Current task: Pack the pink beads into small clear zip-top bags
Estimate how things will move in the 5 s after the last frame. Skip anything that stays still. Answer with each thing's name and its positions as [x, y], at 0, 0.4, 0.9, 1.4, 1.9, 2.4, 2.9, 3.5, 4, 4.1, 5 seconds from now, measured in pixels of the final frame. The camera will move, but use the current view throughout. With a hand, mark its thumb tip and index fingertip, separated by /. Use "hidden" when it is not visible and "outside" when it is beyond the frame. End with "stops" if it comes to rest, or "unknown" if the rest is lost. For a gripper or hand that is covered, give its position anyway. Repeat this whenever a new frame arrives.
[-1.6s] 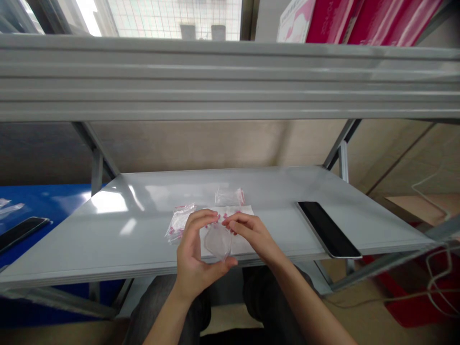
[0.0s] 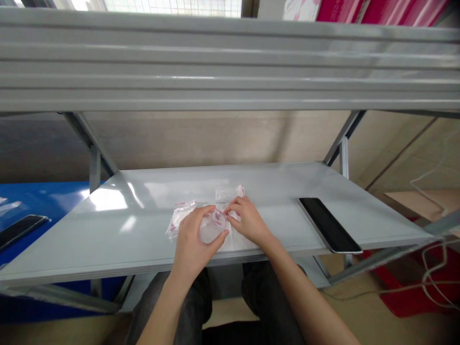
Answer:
small clear zip-top bag: [212, 227] [212, 227] [216, 229] [212, 225] [214, 226] [203, 223] [200, 222] [204, 222] [211, 225] [212, 228] [225, 238]
pink bead: hidden hidden hidden [226, 214] [229, 203] hidden hidden hidden hidden hidden hidden
pink bead: hidden hidden hidden hidden hidden hidden hidden [218, 223] [221, 210] [218, 212] hidden
left hand: [223, 228]/[216, 209] [223, 229]/[217, 209] [226, 230]/[220, 212] [220, 223]/[211, 208] [222, 225]/[215, 210] [214, 220]/[203, 206] [212, 218]/[200, 205] [212, 219]/[202, 206] [219, 223]/[213, 209] [221, 224]/[214, 209] [216, 224]/[215, 233]
right hand: [229, 216]/[225, 216] [227, 219]/[224, 221] [229, 210]/[224, 209] [227, 214]/[229, 217] [228, 207]/[226, 208] [221, 218]/[221, 219] [221, 213]/[221, 212] [219, 223]/[219, 224] [226, 209]/[223, 209] [223, 215]/[220, 213] [237, 219]/[242, 212]

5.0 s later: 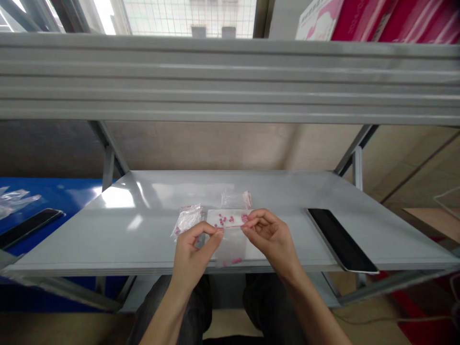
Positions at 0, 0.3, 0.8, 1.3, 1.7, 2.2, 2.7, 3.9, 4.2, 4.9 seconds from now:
small clear zip-top bag: [231, 246] [237, 248] [234, 253] [228, 248] [220, 245] [186, 220] [189, 222] hidden hidden hidden
pile of clear bags filled with pink beads: [187, 221] [187, 221] [187, 221] [187, 221] [187, 221] [187, 221] [187, 221] [158, 227] stops
left hand: [222, 231]/[220, 240] [229, 239]/[232, 246] [231, 241]/[233, 249] [220, 235]/[220, 244] [210, 229]/[209, 239] [178, 200]/[179, 205] [174, 210]/[169, 200] [153, 219]/[156, 206] [222, 199]/[229, 190] [227, 200]/[236, 198]
right hand: [243, 227]/[248, 220] [246, 240]/[243, 230] [239, 239]/[240, 242] [238, 233]/[239, 235] [232, 233]/[235, 236] [197, 201]/[192, 205] [202, 208]/[200, 200] [196, 203]/[194, 192] [251, 195]/[241, 183] [252, 194]/[248, 205]

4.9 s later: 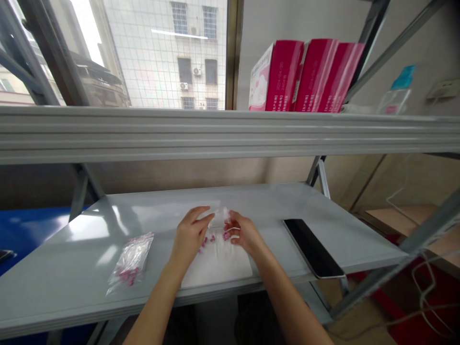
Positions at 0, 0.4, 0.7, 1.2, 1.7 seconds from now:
small clear zip-top bag: [218, 223] [211, 238] [213, 254] [213, 246] [207, 255]
left hand: [207, 220]/[216, 217] [203, 240]/[208, 239] [218, 247]/[210, 270] [204, 255]/[199, 272] [219, 258]/[214, 233]
right hand: [231, 212]/[228, 223] [219, 236]/[222, 240] [209, 266]/[216, 265] [224, 251]/[228, 256] [223, 249]/[227, 254]

